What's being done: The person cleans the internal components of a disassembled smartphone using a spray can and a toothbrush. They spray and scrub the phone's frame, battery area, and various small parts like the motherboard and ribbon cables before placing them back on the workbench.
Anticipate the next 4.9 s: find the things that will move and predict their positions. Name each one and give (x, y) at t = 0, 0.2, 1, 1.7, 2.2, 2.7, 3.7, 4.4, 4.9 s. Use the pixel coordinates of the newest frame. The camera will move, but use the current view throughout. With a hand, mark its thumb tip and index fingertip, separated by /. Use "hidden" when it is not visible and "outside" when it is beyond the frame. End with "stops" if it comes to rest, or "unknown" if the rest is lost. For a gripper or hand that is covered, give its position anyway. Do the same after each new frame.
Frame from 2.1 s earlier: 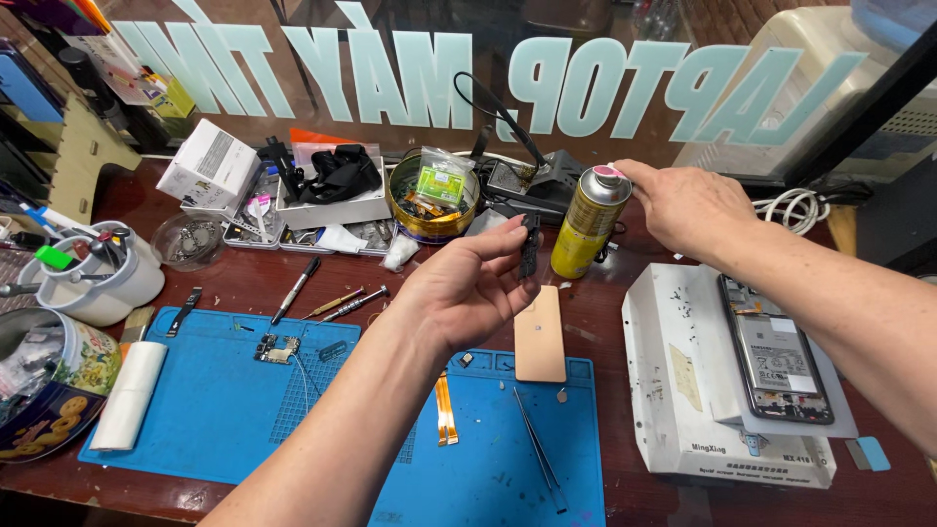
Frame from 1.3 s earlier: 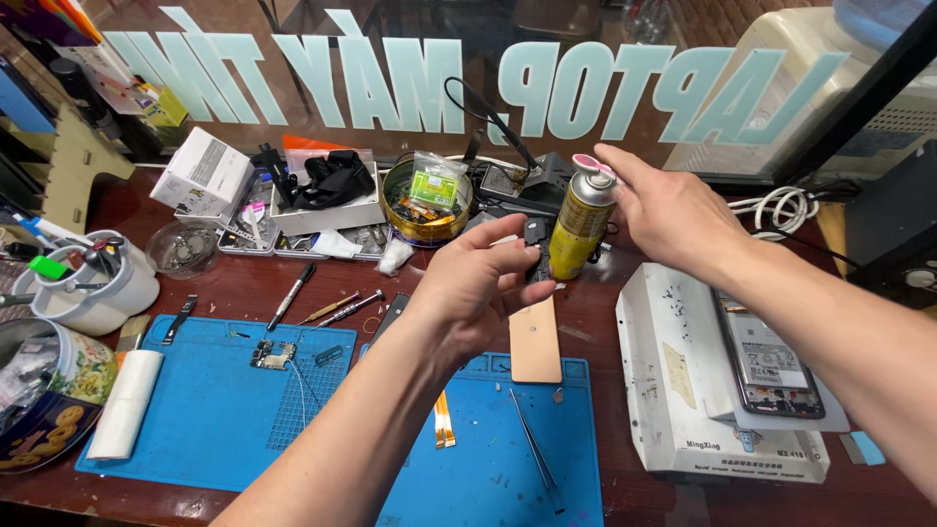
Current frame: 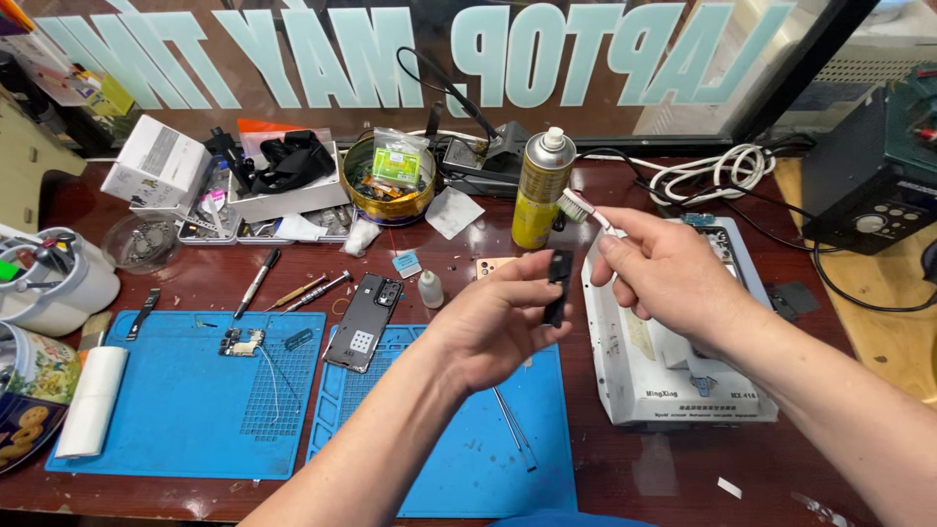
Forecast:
pink and white toothbrush: (615, 233) (656, 236) (680, 253) (654, 274) (624, 191) (577, 149) (583, 152) (590, 151) (596, 130)
small black phone speaker module: (558, 287) (470, 259) (579, 298) hidden hidden hidden hidden hidden hidden
orange ribbon cable: (420, 379) (420, 379) (421, 383) (423, 386) (459, 321) (511, 227) (521, 229) (515, 225) (503, 219)
left hand: (549, 284)/(554, 254) (469, 256)/(483, 239) (568, 274)/(597, 288) (424, 360)/(400, 362) (441, 330)/(425, 324) (537, 176)/(533, 171) (534, 169)/(550, 180) (536, 157)/(547, 172) (517, 155)/(534, 167)
right hand: (606, 244)/(585, 217) (647, 248)/(624, 223) (674, 268)/(649, 213) (650, 288)/(623, 245) (616, 204)/(604, 169) (570, 156)/(557, 129) (579, 165)/(563, 133) (594, 171)/(562, 114) (580, 152)/(545, 87)

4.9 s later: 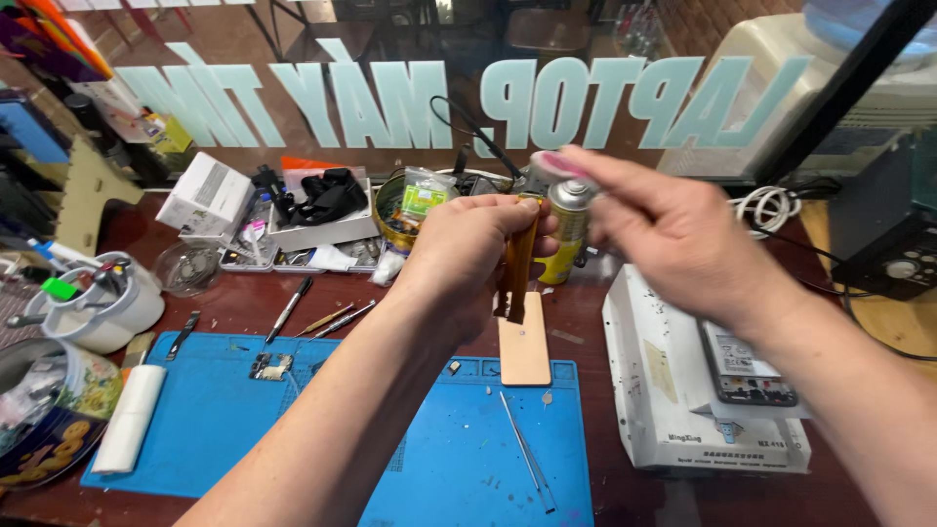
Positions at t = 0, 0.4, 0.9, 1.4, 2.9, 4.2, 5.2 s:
pink and white toothbrush: (603, 187) (577, 211) (597, 201) (606, 227) (592, 194) (606, 187) (604, 214)
orange ribbon cable: (515, 266) (497, 270) (511, 272) (495, 251) (520, 267) (528, 291) (491, 280)
left hand: (529, 207)/(545, 217) (518, 209)/(529, 218) (533, 210)/(544, 222) (512, 193)/(523, 201) (503, 229)/(503, 225) (564, 250)/(575, 257) (502, 231)/(532, 237)
right hand: (589, 207)/(555, 148) (581, 236)/(551, 185) (586, 225)/(563, 173) (597, 241)/(568, 194) (587, 200)/(571, 176) (570, 243)/(560, 212) (577, 227)/(545, 194)

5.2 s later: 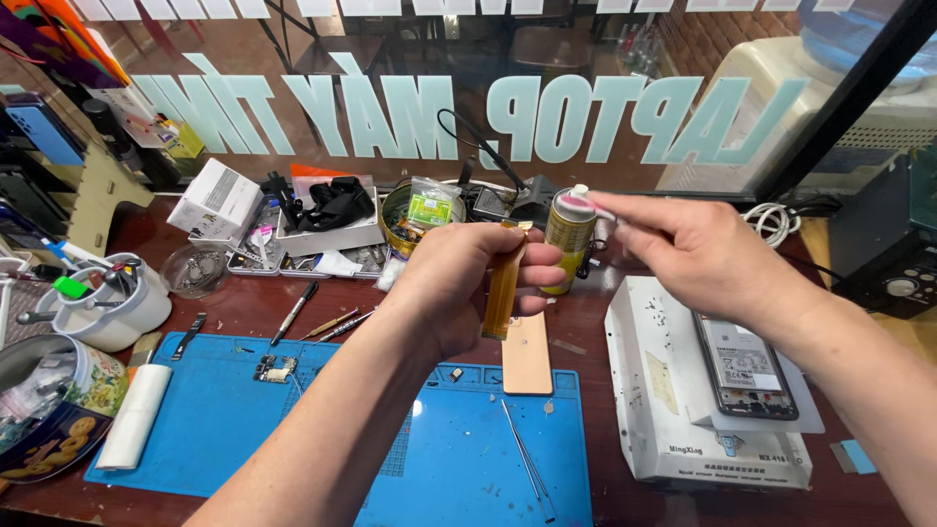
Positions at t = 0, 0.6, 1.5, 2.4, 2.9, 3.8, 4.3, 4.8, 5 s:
pink and white toothbrush: (618, 221) (587, 210) (606, 208) (593, 245) (582, 236) (577, 374) (573, 356) stops
orange ribbon cable: (504, 283) (506, 273) (529, 305) (487, 282) (485, 271) (405, 384) (432, 429) (448, 426) (448, 426)
opened phone frame with battery: (742, 362) (742, 362) (742, 362) (742, 362) (742, 362) (742, 362) (742, 362) (742, 362) (774, 358)
left hand: (517, 235)/(546, 241) (518, 228)/(543, 235) (534, 254)/(552, 263) (505, 235)/(520, 244) (504, 221)/(514, 230) (405, 368)/(405, 360) (434, 400)/(432, 385) (670, 398)/(638, 354) (771, 430)/(702, 334)
right hand: (591, 233)/(560, 200) (588, 227)/(556, 191) (604, 214)/(585, 187) (576, 258)/(553, 220) (558, 235)/(529, 195) (571, 361)/(583, 338) (548, 354)/(544, 341) (796, 354)/(792, 347) (779, 364)/(774, 347)

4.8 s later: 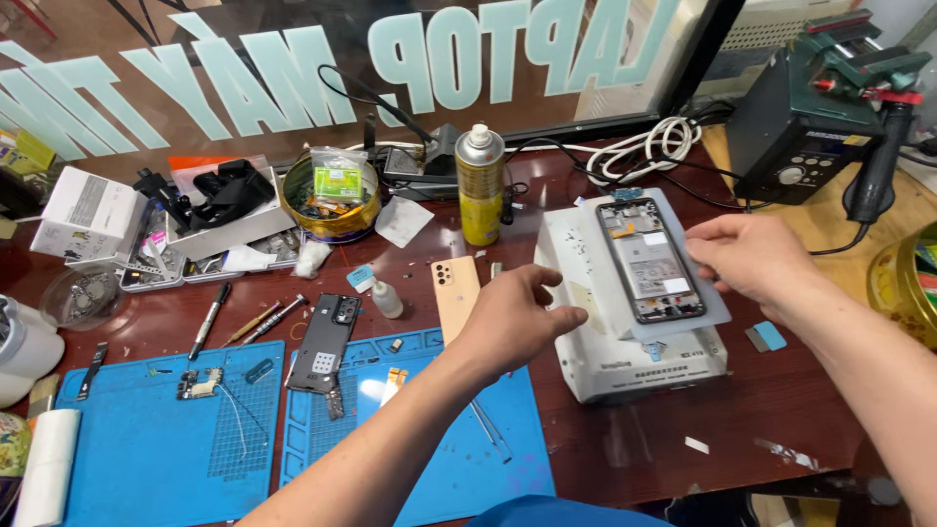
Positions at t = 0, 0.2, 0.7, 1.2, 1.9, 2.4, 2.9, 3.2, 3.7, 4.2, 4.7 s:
opened phone frame with battery: (649, 259) (656, 259) (666, 263) (671, 262) (667, 264) (665, 262) (689, 249) (724, 218) (751, 205) (733, 214) (728, 222)
left hand: (577, 318)/(549, 284) (667, 324)/(601, 251) (684, 324)/(626, 275) (642, 266)/(607, 263) (635, 266)/(617, 273) (636, 271)/(627, 270) (652, 260)/(643, 249) (677, 234)/(680, 225) (687, 205)/(705, 207) (672, 215)/(687, 215) (669, 219)/(685, 215)
right hand: (687, 251)/(685, 245) (675, 263)/(670, 248) (677, 268)/(672, 254) (692, 260)/(683, 258) (677, 263)/(673, 260) (678, 264)/(675, 261) (700, 235)/(682, 234) (739, 214)/(710, 217) (768, 197)/(724, 197) (760, 195)/(718, 210) (752, 199)/(708, 216)

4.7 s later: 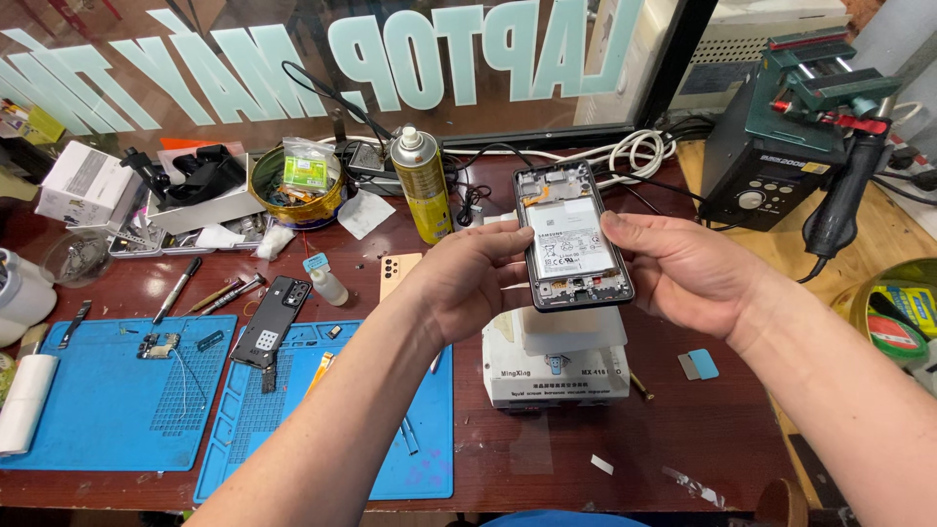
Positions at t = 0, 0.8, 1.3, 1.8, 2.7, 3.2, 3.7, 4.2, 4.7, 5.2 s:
pink and white toothbrush: (436, 356) (436, 356) (436, 356) (436, 356) (436, 356) (436, 356) (436, 356) (444, 302) (427, 267) (369, 127)
opened phone frame with battery: (571, 236) (568, 232) (545, 215) (527, 226) (512, 226) (451, 242) (265, 226) (145, 178) (123, 165) (131, 145)
left hand: (529, 229)/(550, 226) (532, 226)/(545, 223) (518, 220)/(520, 208) (515, 219)/(521, 209) (526, 221)/(549, 182) (504, 273)/(517, 249) (331, 258)/(333, 236) (218, 227)/(223, 219) (170, 211)/(191, 170) (40, 144)/(173, 129)
right hand: (614, 216)/(580, 230) (609, 216)/(578, 225) (611, 244)/(587, 224) (606, 246)/(572, 223) (597, 261)/(561, 229) (526, 266)/(500, 240) (351, 252)/(330, 221) (443, 299)/(449, 277) (427, 270)/(436, 258) (390, 135)/(387, 108)

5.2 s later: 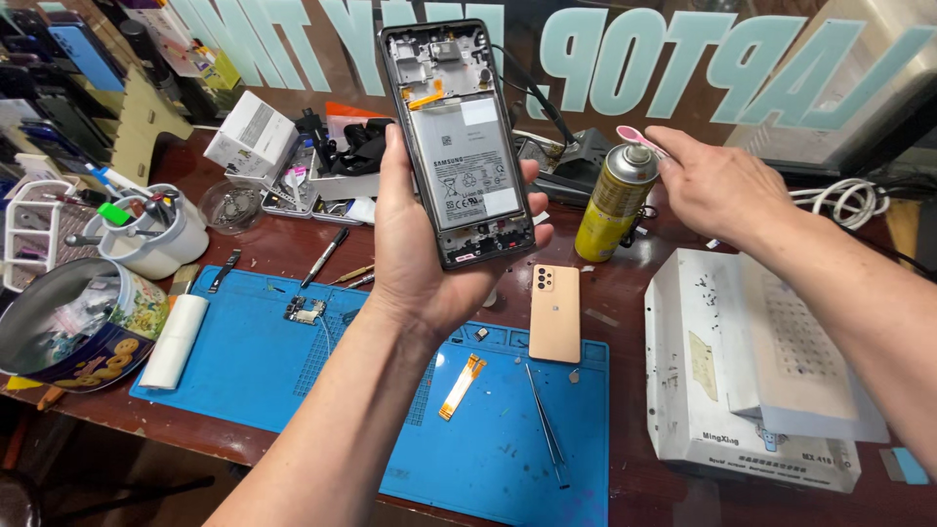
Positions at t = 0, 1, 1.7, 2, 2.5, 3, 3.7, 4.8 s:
pink and white toothbrush: (663, 155) (663, 166) (596, 271) (609, 256) (579, 276) (630, 354) (577, 406) (577, 406)
opened phone frame with battery: (458, 145) (453, 160) (468, 195) (474, 197) (467, 196) (488, 219) (686, 342) (826, 395)
left hand: (381, 132)/(500, 132) (389, 152)/(502, 148) (412, 175)/(499, 176) (410, 177)/(498, 178) (418, 174)/(500, 178) (425, 192)/(517, 204) (695, 345)/(704, 341) (816, 381)/(812, 366)
right hand: (660, 162)/(651, 129) (656, 178)/(642, 136) (593, 286)/(550, 226) (589, 266)/(551, 213) (578, 284)/(546, 232) (621, 347)/(612, 310) (856, 290)/(846, 285) (893, 331)/(863, 329)

